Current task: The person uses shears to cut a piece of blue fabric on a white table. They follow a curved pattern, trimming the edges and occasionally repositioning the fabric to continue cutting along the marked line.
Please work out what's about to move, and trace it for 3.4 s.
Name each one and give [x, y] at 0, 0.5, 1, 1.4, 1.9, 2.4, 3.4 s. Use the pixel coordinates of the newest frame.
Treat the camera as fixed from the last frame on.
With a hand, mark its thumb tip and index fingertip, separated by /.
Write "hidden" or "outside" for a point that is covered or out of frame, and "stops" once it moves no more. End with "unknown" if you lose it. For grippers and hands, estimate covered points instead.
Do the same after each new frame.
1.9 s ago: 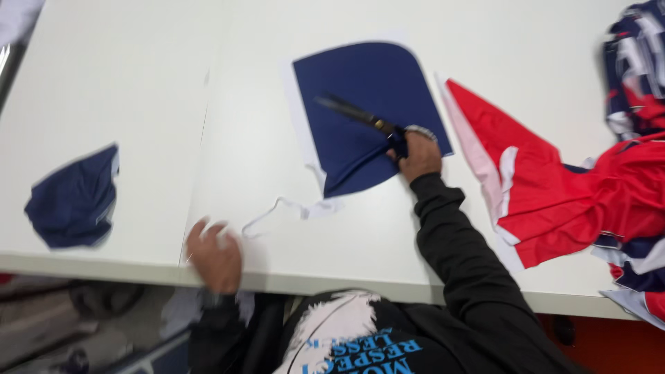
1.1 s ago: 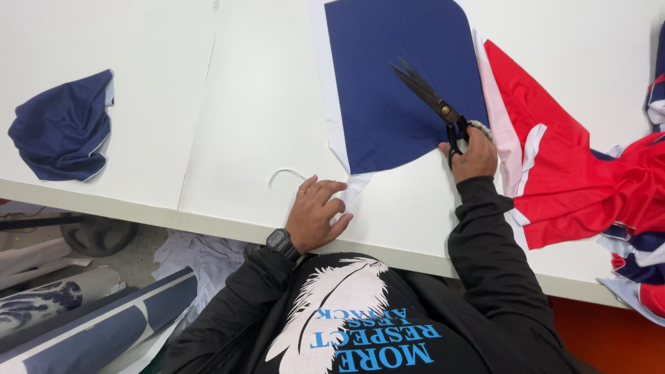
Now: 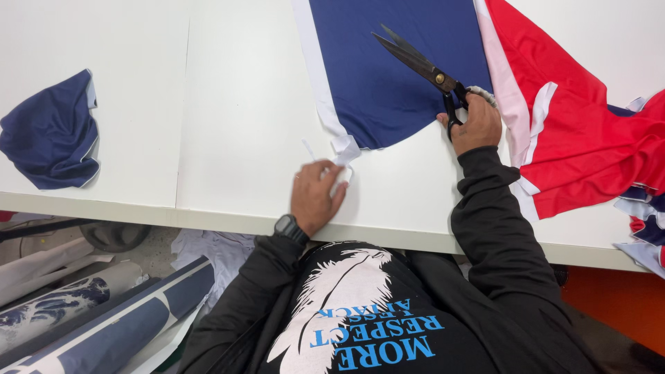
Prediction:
black-handled fabric shears: [439, 78] [440, 74] [420, 173] [383, 237] [368, 231] [368, 229] [421, 242]
curved navy fabric panel: [400, 57] [398, 59] [400, 78] stops
left hand: [349, 188]/[347, 169] [338, 197]/[330, 179] [345, 178]/[337, 161] [337, 183]/[337, 166] [335, 181]/[337, 166] [335, 182]/[337, 166] [346, 200]/[351, 186]
right hand: [437, 118]/[467, 101] [436, 115]/[466, 97] [419, 223]/[430, 214] [386, 281]/[390, 284] [367, 266]/[374, 273] [364, 264]/[372, 271] [408, 274]/[419, 278]

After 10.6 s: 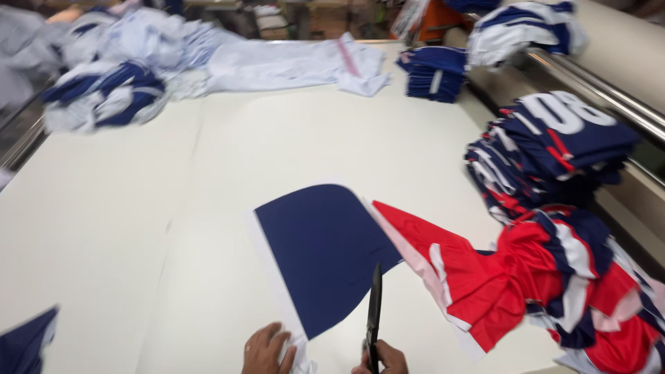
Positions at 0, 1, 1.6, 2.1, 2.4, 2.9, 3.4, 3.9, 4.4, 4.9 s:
black-handled fabric shears: [372, 328] [340, 341] outside [333, 373] [330, 370] [330, 369] [334, 372] [323, 356] [321, 353] [314, 342]
right hand: [362, 348]/[362, 350] [350, 371]/outside outside outside outside outside outside outside outside [318, 369]/outside

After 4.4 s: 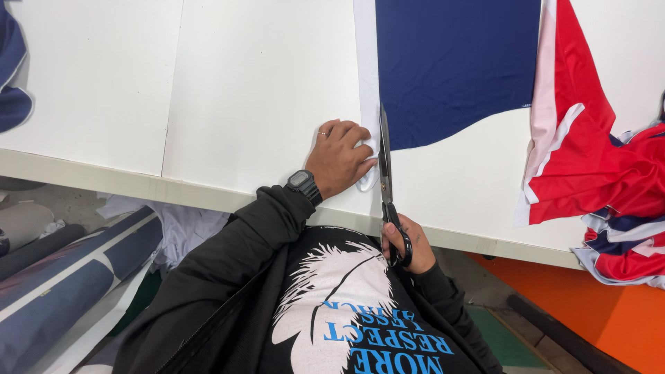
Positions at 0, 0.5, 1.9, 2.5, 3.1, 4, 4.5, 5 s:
black-handled fabric shears: [387, 189] [384, 173] [380, 147] [379, 140] [379, 129] [379, 114] [379, 99] [379, 80]
left hand: [372, 163]/[366, 156] [372, 162]/[366, 155] [361, 117]/[358, 99] stops
right hand: [386, 221]/[383, 232] [381, 205]/[382, 220] [379, 179]/[378, 199] [377, 168]/[378, 190] [372, 159]/[377, 181] [378, 139]/[379, 164] [376, 125]/[379, 148] [382, 106]/[380, 133]

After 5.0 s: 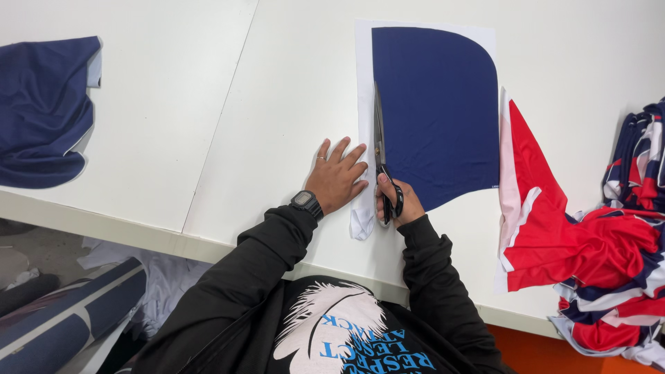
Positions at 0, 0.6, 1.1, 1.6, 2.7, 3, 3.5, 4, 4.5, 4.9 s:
black-handled fabric shears: [380, 152] [380, 142] [376, 136] [375, 134] [374, 116] [375, 113] [376, 106] [377, 100] [377, 92] [376, 84]
right hand: [383, 174]/[380, 196] [383, 161]/[380, 184] [380, 155]/[376, 177] [377, 152]/[376, 173] [373, 130]/[374, 152] [378, 125]/[376, 150] [376, 118]/[376, 143] [373, 112]/[375, 137] [377, 102]/[377, 128] [380, 95]/[379, 119]

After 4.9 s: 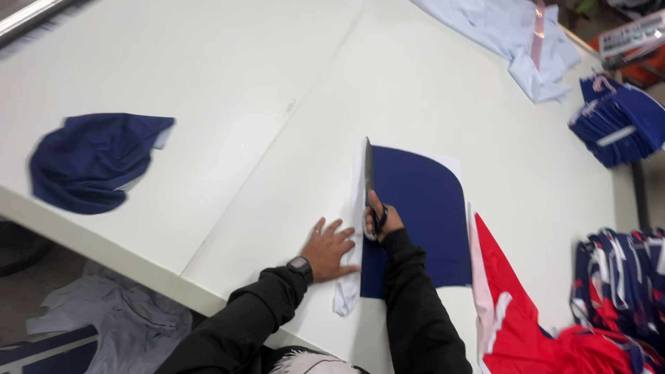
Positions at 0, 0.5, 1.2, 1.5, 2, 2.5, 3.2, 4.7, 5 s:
black-handled fabric shears: [370, 185] [392, 203] [358, 311] [408, 324] [391, 228] [418, 171] [346, 320] [334, 308] [333, 306]
curved navy fabric panel: [418, 218] [418, 218] [412, 270] [393, 287] [347, 216] [383, 209] [389, 194] stops
white fabric edge strip: [354, 229] [290, 264] hidden hidden hidden hidden hidden hidden hidden
left hand: [359, 270]/[352, 245] [235, 292]/[240, 287] [374, 207]/[377, 196] [370, 232]/[374, 213] [262, 233]/[247, 210] [339, 311]/[336, 282] [299, 264]/[313, 248] [303, 267]/[317, 250] [303, 268]/[315, 250]
right hand: [373, 194]/[370, 213] [373, 236]/[393, 231] [362, 344]/[380, 327] [404, 361]/[425, 352] [396, 258]/[411, 248] [418, 199]/[435, 197] [356, 364]/outside [334, 345]/[339, 359] [333, 340]/[337, 355]

